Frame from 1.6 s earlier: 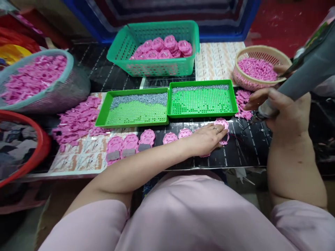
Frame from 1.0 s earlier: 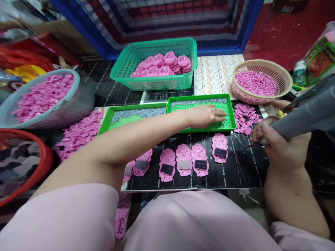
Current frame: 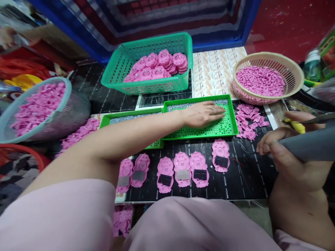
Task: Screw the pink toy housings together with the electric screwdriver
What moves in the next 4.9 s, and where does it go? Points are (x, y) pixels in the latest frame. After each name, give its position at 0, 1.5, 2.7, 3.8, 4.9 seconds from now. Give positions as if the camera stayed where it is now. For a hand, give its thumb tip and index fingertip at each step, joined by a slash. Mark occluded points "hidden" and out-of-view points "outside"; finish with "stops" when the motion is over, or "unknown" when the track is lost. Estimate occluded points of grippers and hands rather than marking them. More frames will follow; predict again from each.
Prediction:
grey electric screwdriver: (311, 144) (295, 148) (311, 144) (306, 114) (292, 173)
left hand: (213, 121)/(223, 118) (186, 132)/(195, 127) (224, 161)/(219, 155) stops
right hand: (265, 143)/(288, 114) (267, 144)/(296, 120) (266, 144)/(274, 132) (281, 98)/(285, 89) (275, 157)/(258, 167)

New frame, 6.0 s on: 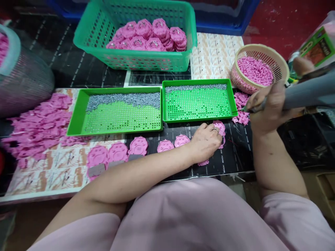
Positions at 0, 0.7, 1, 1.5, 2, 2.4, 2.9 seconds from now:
grey electric screwdriver: (304, 93) (292, 83) (299, 140) (286, 145) (286, 99) (286, 72) hidden
left hand: (218, 140)/(215, 140) (219, 142)/(214, 140) (219, 143)/(215, 140) (219, 143)/(215, 140) (220, 144)/(215, 140) (219, 146)/(216, 134) (220, 147)/(215, 134)
right hand: (284, 80)/(291, 64) (261, 75)/(273, 68) (288, 121)/(269, 135) (248, 139)/(257, 126) unknown

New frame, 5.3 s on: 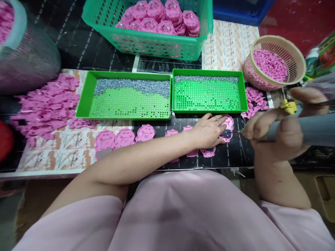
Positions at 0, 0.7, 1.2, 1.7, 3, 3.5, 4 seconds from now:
grey electric screwdriver: (309, 130) (293, 132) (305, 138) (300, 138) hidden hidden (265, 91)
pink toy housing with black panel: (208, 150) (208, 150) (208, 150) (209, 143) (209, 129) stops
left hand: (226, 141)/(225, 126) (225, 140)/(227, 126) (228, 141)/(228, 126) (209, 151)/(208, 141) (210, 137)/(207, 134) (208, 136)/(207, 133) (206, 135)/(207, 134)
right hand: (282, 122)/(300, 103) (260, 127)/(275, 108) (290, 139)/(289, 127) (314, 126)/(284, 138) unknown

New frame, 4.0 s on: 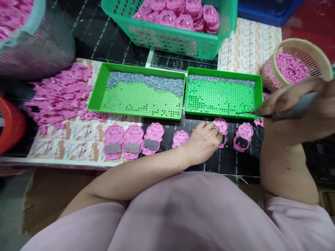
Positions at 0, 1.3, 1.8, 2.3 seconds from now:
grey electric screwdriver: (304, 106) (319, 96) (314, 122) (307, 156)
right hand: outside/(280, 114) (297, 78)/(263, 102) unknown

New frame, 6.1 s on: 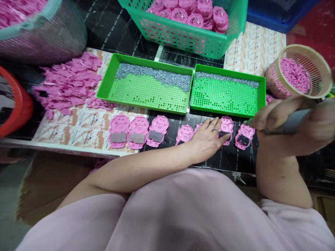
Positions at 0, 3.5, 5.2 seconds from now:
grey electric screwdriver: hidden (281, 126) (275, 129)
pink toy housing with black panel: (226, 130) (212, 127) (213, 129)
left hand: (219, 139)/(229, 134) (211, 134)/(208, 132) (208, 134)/(210, 133)

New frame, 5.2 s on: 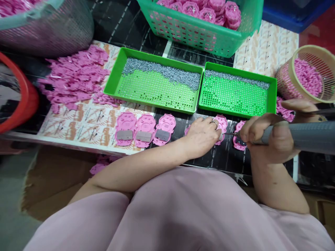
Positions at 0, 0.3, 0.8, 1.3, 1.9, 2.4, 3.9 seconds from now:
grey electric screwdriver: (301, 136) (305, 136) (299, 133) (296, 54) (270, 38) (291, 43) hidden
left hand: (215, 134)/(216, 134) (215, 134)/(215, 135) (215, 135)/(216, 135) (214, 135)/(214, 135) (214, 135)/(217, 133) (217, 132)/(215, 132) (220, 140)/(216, 138)
right hand: (280, 126)/(260, 138) (270, 127)/(265, 132) (255, 133)/(268, 111) (258, 40)/(248, 26) (228, 28)/(239, 23) (267, 25)/(275, 5) unknown

